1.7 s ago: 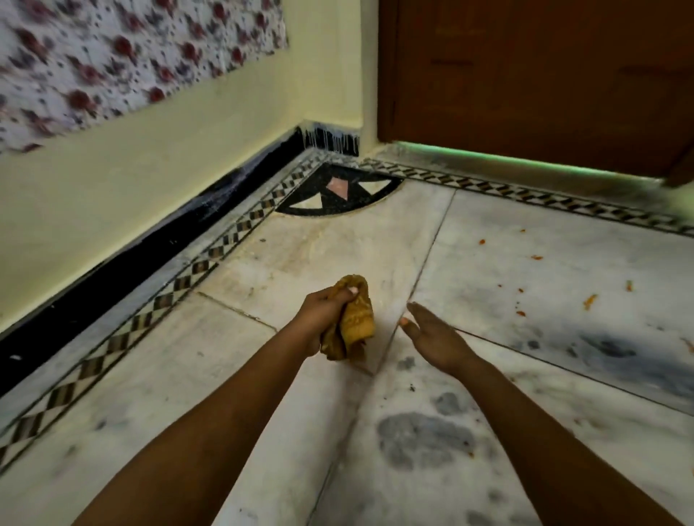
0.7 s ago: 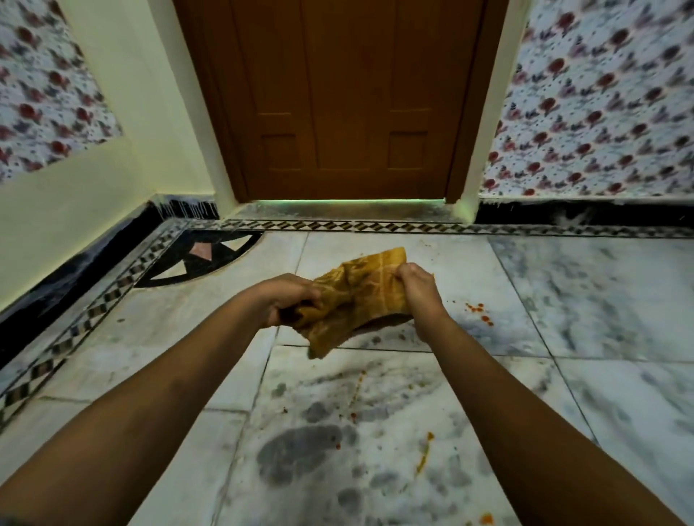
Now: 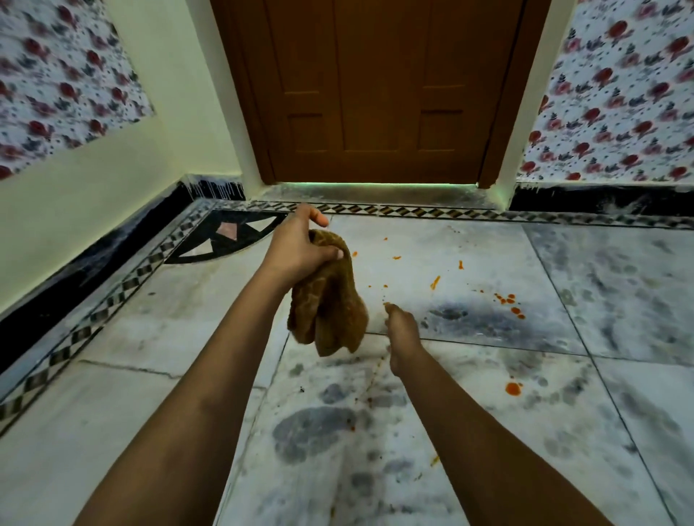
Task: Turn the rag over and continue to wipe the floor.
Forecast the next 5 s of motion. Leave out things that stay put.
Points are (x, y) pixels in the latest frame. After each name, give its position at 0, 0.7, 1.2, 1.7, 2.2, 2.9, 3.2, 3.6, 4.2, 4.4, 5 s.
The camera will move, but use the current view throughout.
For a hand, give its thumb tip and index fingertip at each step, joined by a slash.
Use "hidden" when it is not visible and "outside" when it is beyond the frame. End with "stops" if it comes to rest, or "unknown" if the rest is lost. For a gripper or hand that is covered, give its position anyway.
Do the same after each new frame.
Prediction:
mustard yellow rag: (326, 298) (351, 287) (338, 314) (360, 316) (325, 319) (340, 297) (348, 252) (351, 271) (348, 242) (373, 230) (395, 229)
left hand: (343, 244)/(327, 219) (349, 243)/(358, 242) (352, 267)/(349, 261) (356, 316)/(353, 318) (330, 311)/(317, 304) (350, 299)/(339, 279) (357, 251)/(347, 240) (358, 272)/(351, 260) (356, 242)/(348, 231) (389, 235)/(377, 223) (408, 236)/(402, 222)
right hand: (385, 303)/(384, 313) (402, 273)/(352, 278) (386, 267)/(336, 284) (370, 293)/(362, 285) (429, 310)/(422, 315) (430, 316)/(454, 302) stops

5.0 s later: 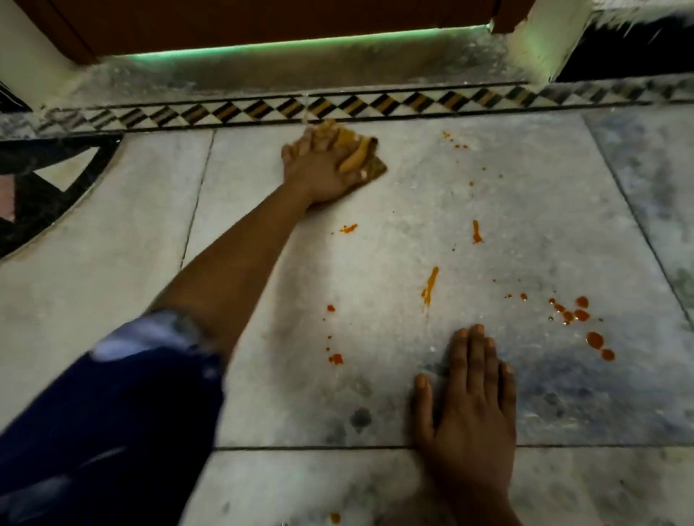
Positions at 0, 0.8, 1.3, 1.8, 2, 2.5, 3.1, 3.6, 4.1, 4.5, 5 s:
mustard yellow rag: (338, 158) (347, 191) (337, 211) (335, 262) (314, 316) (290, 343) (260, 286) (242, 291) (321, 334) (424, 304) (432, 283)
left hand: (366, 173)/(351, 137) (394, 206)/(373, 172) (372, 218)/(357, 187) (358, 273)/(348, 239) (338, 337)/(336, 285) (308, 362)/(302, 310) (284, 294)/(269, 260) (273, 297)/(254, 262) (358, 354)/(334, 300) (467, 339)/(454, 286) (467, 310)/(457, 266)
right hand: (423, 374)/(462, 332) (426, 375)/(469, 333) (426, 374)/(468, 332) (424, 376)/(466, 332) (425, 376)/(468, 331) (424, 377)/(468, 330) (426, 376)/(471, 330) (425, 376)/(471, 329) (632, 407)/(677, 356) (595, 393)/(651, 352) (595, 391)/(653, 352)

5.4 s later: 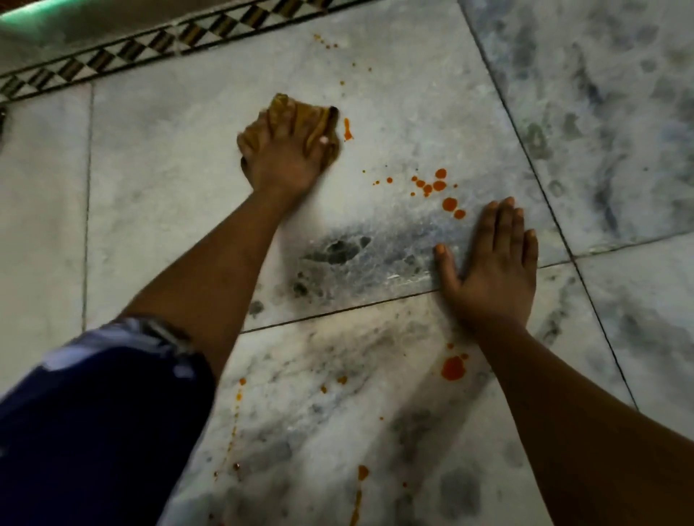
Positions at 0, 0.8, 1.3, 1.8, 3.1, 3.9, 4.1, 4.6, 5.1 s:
mustard yellow rag: (291, 136) (344, 142) (325, 123) (290, 89) (364, 41) (345, 107) (391, 143) (378, 151) (409, 162)
left hand: (323, 141)/(310, 112) (367, 168)/(368, 127) (345, 137)/(343, 101) (316, 97)/(301, 65) (411, 46)/(394, 15) (373, 119)/(360, 89) (432, 155)/(423, 123) (411, 166)/(408, 128) (448, 174)/(439, 137)
right hand: (442, 244)/(499, 200) (445, 241)/(497, 203) (443, 242)/(496, 201) (442, 243)/(494, 201) (442, 247)/(492, 211) (445, 244)/(496, 206) (443, 247)/(494, 210) (443, 248)/(498, 204) (490, 259)/(525, 212)

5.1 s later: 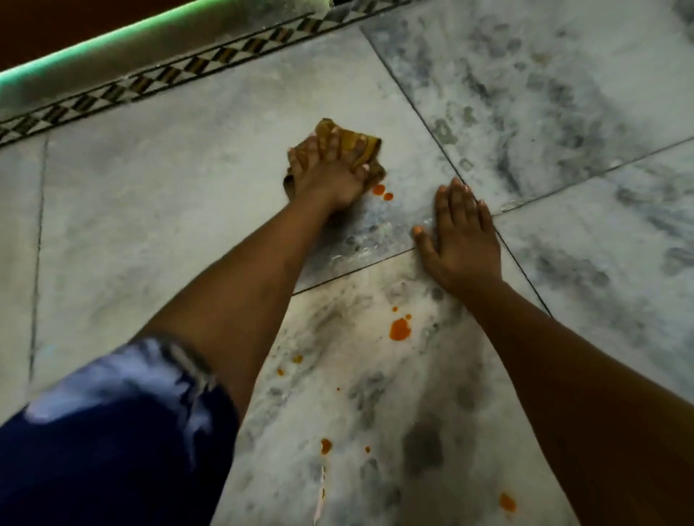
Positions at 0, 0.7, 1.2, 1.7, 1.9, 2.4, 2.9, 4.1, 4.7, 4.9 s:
mustard yellow rag: (336, 158) (356, 161) (334, 153) (345, 138) (390, 145) (349, 119) (265, 173) (49, 487) (172, 458) (125, 402)
left hand: (370, 162)/(360, 135) (377, 170)/(377, 137) (356, 159)/(349, 131) (376, 141)/(366, 114) (427, 154)/(418, 123) (388, 121)/(371, 98) (302, 173)/(275, 150) (80, 493)/(69, 440) (215, 494)/(218, 422) (168, 401)/(151, 358)
right hand: (414, 225)/(441, 186) (420, 223)/(446, 184) (419, 225)/(449, 184) (418, 223)/(457, 182) (417, 222)/(455, 185) (418, 223)/(456, 184) (417, 224)/(455, 182) (293, 427)/(322, 352) (276, 471)/(315, 354) (296, 460)/(320, 363)

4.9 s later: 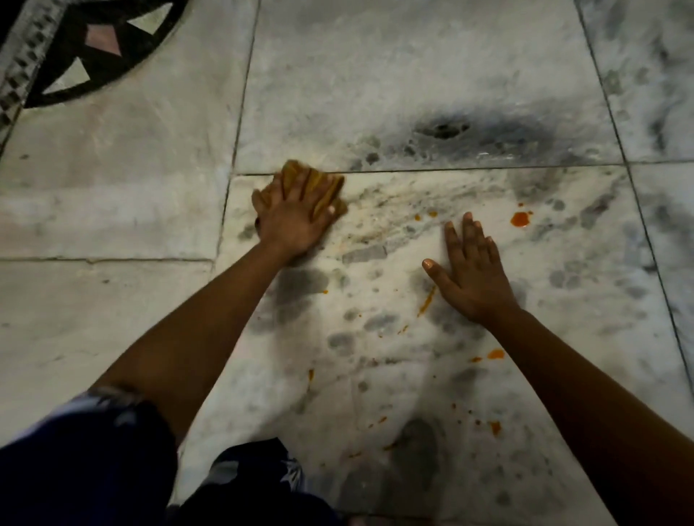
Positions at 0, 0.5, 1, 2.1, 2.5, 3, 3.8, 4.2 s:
mustard yellow rag: (305, 196) (294, 246) (306, 272) (417, 217) (411, 175) (416, 159) (540, 222) (519, 167)
left hand: (336, 205)/(327, 175) (318, 263)/(317, 226) (326, 298)/(332, 259) (450, 252)/(452, 212) (445, 192)/(439, 160) (441, 171)/(441, 143) (562, 258)/(570, 217) (548, 191)/(547, 156)
right hand: (426, 264)/(450, 220) (433, 279)/(453, 233) (433, 276)/(453, 233) (501, 304)/(526, 256) (525, 296)/(556, 256) (526, 284)/(571, 243) (551, 297)/(582, 245) (551, 298)/(584, 246)

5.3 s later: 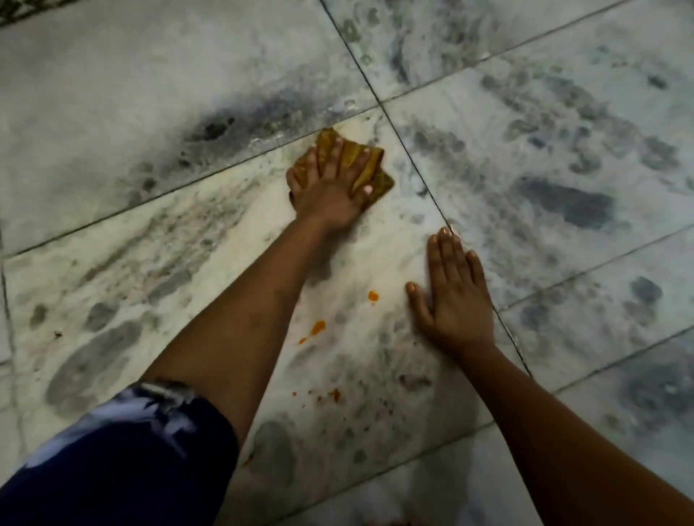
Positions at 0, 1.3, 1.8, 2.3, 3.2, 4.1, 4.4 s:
mustard yellow rag: (342, 170) (338, 228) (283, 210) (265, 319) (197, 254) (207, 409) (100, 352)
left hand: (371, 187)/(365, 149) (357, 267)/(365, 225) (299, 225)/(298, 188) (289, 342)/(288, 296) (224, 274)/(210, 235) (230, 443)/(226, 393) (124, 372)/(102, 331)
right hand: (412, 281)/(434, 239) (415, 279)/(435, 236) (392, 306)/(410, 256) (373, 332)/(385, 281) (373, 332)/(386, 280) (307, 318)/(315, 268) (308, 318)/(317, 267)

